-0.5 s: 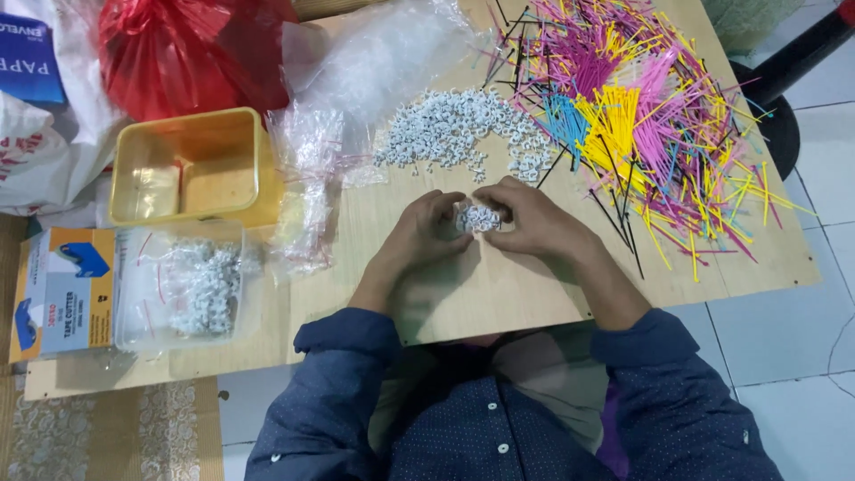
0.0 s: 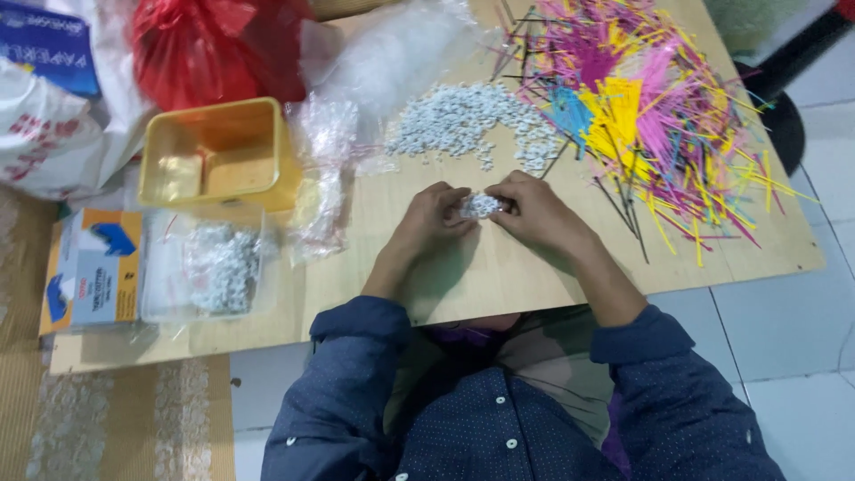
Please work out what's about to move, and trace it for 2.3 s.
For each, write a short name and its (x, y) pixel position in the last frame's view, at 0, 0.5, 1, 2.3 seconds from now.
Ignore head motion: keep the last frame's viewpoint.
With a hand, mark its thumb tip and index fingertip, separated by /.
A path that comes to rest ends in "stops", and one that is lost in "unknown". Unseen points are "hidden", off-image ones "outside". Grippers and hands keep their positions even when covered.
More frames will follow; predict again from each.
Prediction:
small clear zip bag: (375, 163) (375, 163) (339, 143) (443, 161)
left hand: (472, 225)/(468, 190) (382, 173)/(376, 162) (344, 152)/(323, 145) (459, 180)/(441, 108)
right hand: (491, 216)/(488, 191) (466, 203)/(463, 178) (344, 140)/(342, 125) (450, 154)/(452, 161)

